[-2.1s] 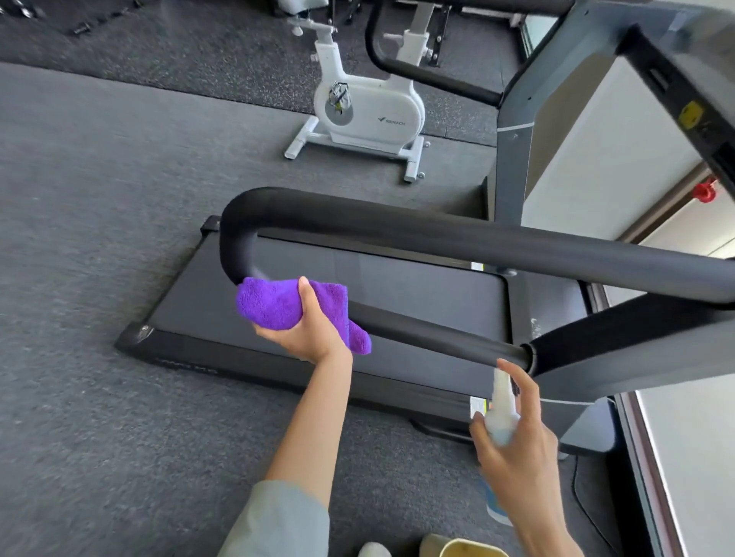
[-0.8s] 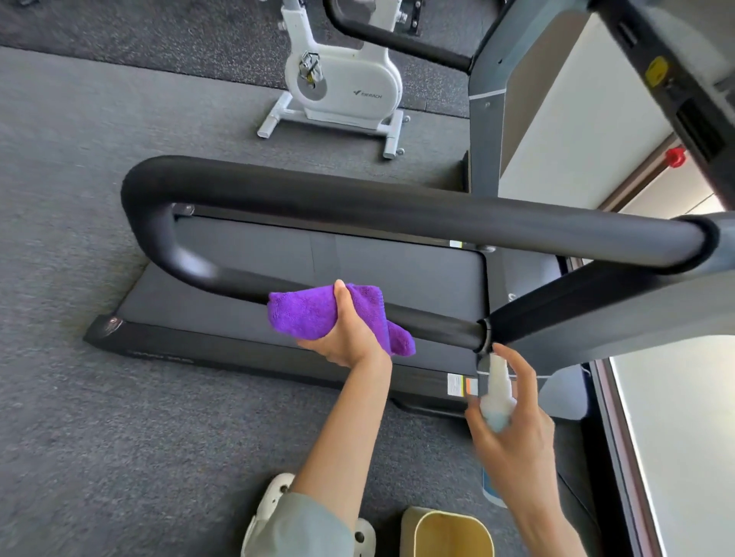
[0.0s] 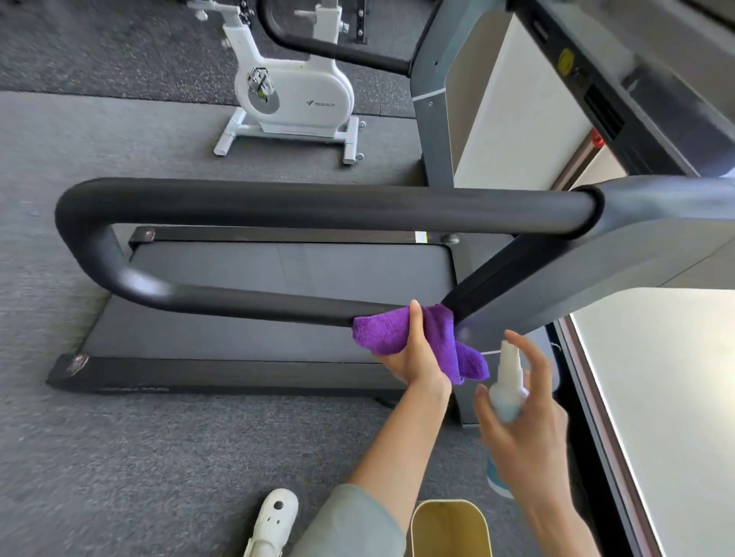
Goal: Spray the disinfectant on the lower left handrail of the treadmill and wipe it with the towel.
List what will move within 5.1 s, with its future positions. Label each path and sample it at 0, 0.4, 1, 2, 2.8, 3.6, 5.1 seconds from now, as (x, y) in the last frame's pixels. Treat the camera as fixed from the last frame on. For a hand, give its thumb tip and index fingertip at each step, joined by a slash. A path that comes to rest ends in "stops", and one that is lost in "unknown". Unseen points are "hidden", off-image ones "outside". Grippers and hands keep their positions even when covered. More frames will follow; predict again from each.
purple towel: (411, 335) (329, 325) (169, 309) (62, 230) (149, 188) (464, 200) (103, 198)
disinfectant spray bottle: (506, 411) (457, 401) (355, 378) (261, 365) (341, 349) (547, 372) (394, 320)
left hand: (419, 299)/(392, 323) (331, 290)/(311, 313) (172, 270)/(132, 295) (82, 222)/(64, 183) (229, 190)/(185, 149) (573, 198)/(486, 163) (180, 216)/(129, 150)
right hand: (476, 393)/(499, 339) (429, 386)/(442, 332) (336, 366)/(333, 310) (251, 349)/(238, 286) (321, 330)/(328, 263) (512, 347)/(556, 288) (370, 298)/(399, 228)

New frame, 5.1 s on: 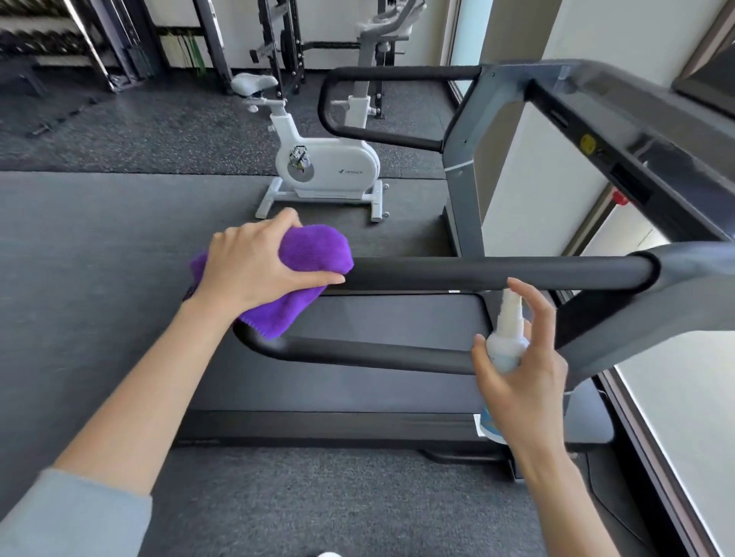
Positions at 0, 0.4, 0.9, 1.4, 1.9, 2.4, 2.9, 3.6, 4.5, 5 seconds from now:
purple towel: (287, 273) (393, 271) (320, 328) (328, 282) (392, 282) (422, 291) (533, 288) (582, 290) (301, 286) (275, 331)
disinfectant spray bottle: (504, 361) (521, 369) (534, 391) (551, 398) (593, 394) (650, 395) (702, 404) (712, 435) (542, 383) (516, 378)
left hand: (345, 285)/(297, 238) (457, 291)/(398, 244) (340, 296)/(278, 306) (291, 244)/(293, 272) (376, 242)/(354, 267) (414, 250)/(385, 277) (535, 244)/(487, 273) (611, 249)/(538, 274) (302, 242)/(301, 276) (277, 285)/(252, 300)
right hand: (478, 344)/(505, 289) (493, 349)/(524, 294) (503, 376)/(526, 322) (516, 381)/(543, 329) (555, 374)/(589, 325) (614, 374)/(650, 322) (660, 377)/(717, 330) (663, 405)/(725, 357) (511, 367)/(536, 316) (486, 364)/(506, 312)

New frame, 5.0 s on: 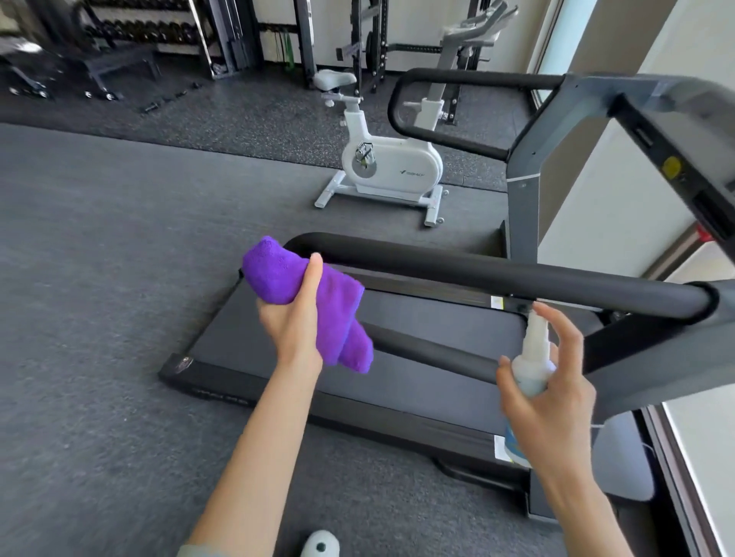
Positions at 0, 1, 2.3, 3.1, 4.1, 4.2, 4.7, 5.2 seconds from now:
purple towel: (308, 296) (288, 311) (470, 371) (447, 339) (442, 361) (450, 360) (474, 365) (526, 382)
disinfectant spray bottle: (529, 382) (460, 338) (609, 437) (626, 448) (625, 463) (630, 464) (663, 485) (726, 493)
left hand: (316, 254)/(293, 266) (293, 285)/(274, 290) (485, 344)/(439, 372) (477, 331)/(432, 300) (454, 393)/(474, 360) (486, 385)/(482, 343) (491, 402)/(506, 356) (555, 408)/(572, 347)
right hand: (502, 366)/(530, 315) (439, 328)/(455, 275) (573, 416)/(609, 369) (593, 423)/(634, 379) (590, 437)/(631, 394) (596, 439)/(639, 395) (625, 456)/(676, 412) (689, 456)/outside

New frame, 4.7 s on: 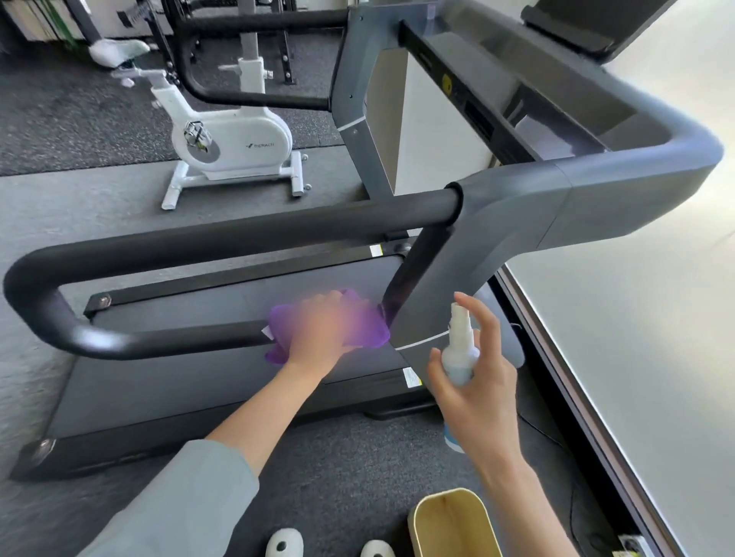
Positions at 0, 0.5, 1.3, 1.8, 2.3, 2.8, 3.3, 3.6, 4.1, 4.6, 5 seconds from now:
purple towel: (328, 324) (346, 327) (410, 207) (522, 178) (446, 200) (483, 193) (451, 194) (388, 208) (160, 245) (38, 283) (135, 351)
disinfectant spray bottle: (458, 370) (492, 357) (569, 347) (592, 318) (573, 321) (581, 325) (557, 303) (495, 296) (364, 305) (270, 320) (291, 337)
left hand: (354, 351)/(354, 304) (380, 339)/(371, 279) (480, 230)/(427, 179) (594, 201)/(565, 146) (524, 225)/(475, 170) (534, 231)/(526, 158) (545, 191)/(479, 157) (445, 238)/(405, 170) (225, 271)/(186, 203) (90, 285)/(3, 242) (133, 312)/(100, 367)
right hand: (435, 357)/(450, 305) (469, 338)/(493, 284) (542, 325)/(583, 273) (570, 297)/(615, 238) (547, 299)/(594, 244) (554, 304)/(601, 248) (531, 285)/(575, 228) (470, 276)/(504, 218) (344, 290)/(353, 229) (254, 307)/(249, 246) (276, 326)/(273, 270)

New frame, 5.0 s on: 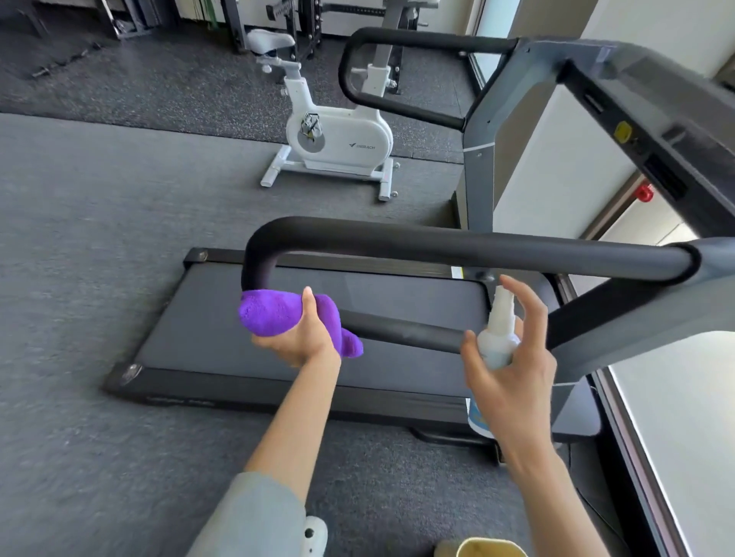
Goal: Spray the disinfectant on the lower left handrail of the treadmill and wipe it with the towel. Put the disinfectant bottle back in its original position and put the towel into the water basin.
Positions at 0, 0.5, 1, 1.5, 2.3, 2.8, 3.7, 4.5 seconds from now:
purple towel: (294, 318) (354, 327) (447, 345) (498, 362) (617, 320) outside (674, 136) outside
disinfectant spray bottle: (494, 356) (523, 357) (586, 397) (618, 423) (705, 371) outside outside outside
left hand: (308, 284)/(258, 324) (365, 296)/(329, 338) (457, 316)/(421, 355) (517, 336)/(469, 363) (717, 319)/(618, 274) outside outside/(693, 100) outside
right hand: (468, 339)/(499, 288) (496, 343)/(523, 294) (552, 382)/(586, 336) (588, 403)/(627, 360) (668, 338)/outside outside outside outside

